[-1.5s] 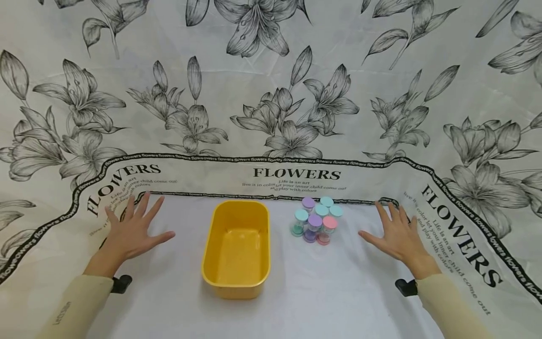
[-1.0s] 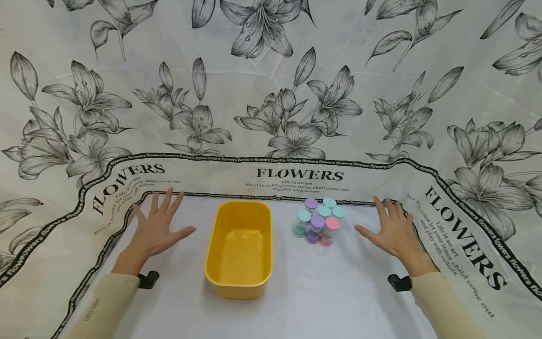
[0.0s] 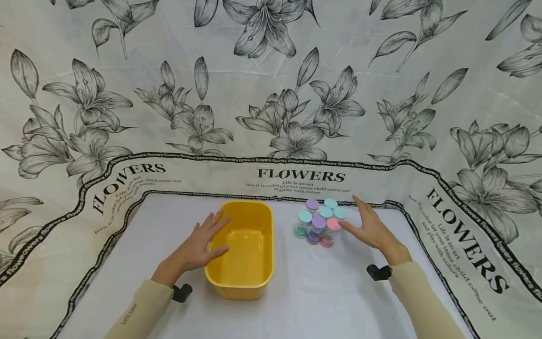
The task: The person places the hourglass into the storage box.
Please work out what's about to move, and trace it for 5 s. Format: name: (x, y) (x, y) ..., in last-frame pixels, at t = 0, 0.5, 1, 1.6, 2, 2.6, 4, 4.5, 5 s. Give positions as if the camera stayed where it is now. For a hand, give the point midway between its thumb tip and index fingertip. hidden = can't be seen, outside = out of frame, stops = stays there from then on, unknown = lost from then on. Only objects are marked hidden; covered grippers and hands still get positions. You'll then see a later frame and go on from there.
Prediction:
teal hourglass: (338, 217) (338, 217) (338, 217) (337, 215) (338, 216) (347, 217) (291, 196) (255, 209) (245, 222)
right hand: (355, 208) (348, 207) (345, 211) (342, 213) (344, 213) (353, 207) (296, 190) (261, 205) (251, 217)

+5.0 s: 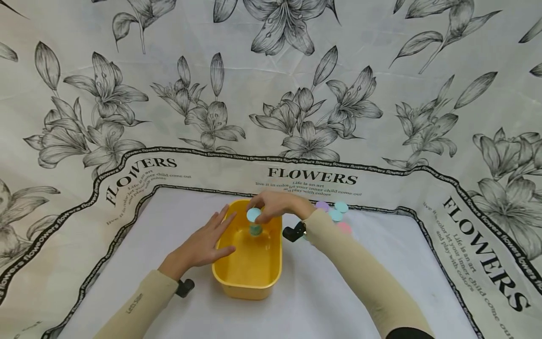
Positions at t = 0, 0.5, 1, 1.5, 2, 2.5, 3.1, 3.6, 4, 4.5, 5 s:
yellow plastic storage box: (247, 249) (247, 249) (247, 249) (247, 249) (247, 249) (247, 249) (247, 249) (252, 250) (258, 255) stops
pink hourglass: (344, 229) (344, 229) (344, 229) (344, 229) (344, 229) (344, 229) (344, 229) (344, 229) (346, 230) (345, 232) (357, 218)
right hand: (260, 217) (256, 226) (255, 225) (254, 219) (266, 203) (329, 220) (361, 229) (350, 229) (347, 228) (350, 226) (360, 212)

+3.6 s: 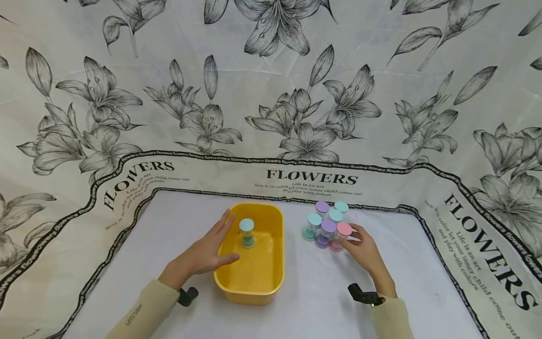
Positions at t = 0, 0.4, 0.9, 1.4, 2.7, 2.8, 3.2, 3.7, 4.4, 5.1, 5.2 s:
pink hourglass: (340, 235) (341, 236) (342, 236) (352, 222) (273, 229) (272, 230) (267, 238) stops
right hand: (350, 230) (348, 229) (350, 226) (360, 212) (278, 226) (277, 228) (274, 235) (279, 236) (279, 222) (329, 197) (331, 196)

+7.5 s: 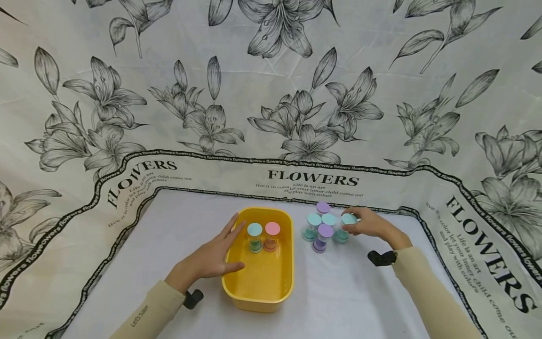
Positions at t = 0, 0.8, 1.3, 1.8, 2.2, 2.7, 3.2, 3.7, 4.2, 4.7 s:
teal hourglass: (346, 227) (339, 226) (300, 226) (266, 242) (255, 255) (254, 254) (251, 250) (248, 249) stops
right hand: (348, 222) (341, 222) (304, 224) (270, 243) (261, 256) (261, 256) (259, 250) (256, 245) (283, 221) (321, 199)

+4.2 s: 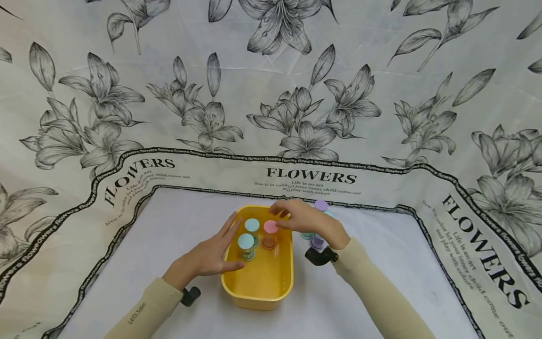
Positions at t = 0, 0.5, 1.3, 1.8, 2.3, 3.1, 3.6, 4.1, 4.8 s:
purple hourglass: (321, 205) (321, 205) (321, 206) (320, 206) (321, 205) (313, 195) (294, 207) (274, 229) (266, 250)
right hand: (282, 219) (320, 197) (325, 202) (324, 203) (326, 201) (318, 190) (299, 203) (278, 226) (272, 252)

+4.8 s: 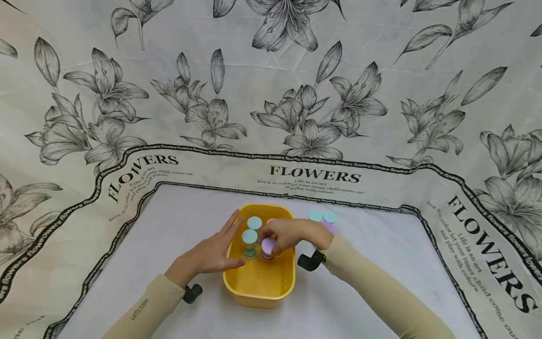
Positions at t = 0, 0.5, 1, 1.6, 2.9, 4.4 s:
teal hourglass: (329, 218) (329, 218) (329, 218) hidden (330, 218) (337, 209)
right hand: (275, 251) (275, 251) (274, 243) (296, 211) (333, 215) (339, 206)

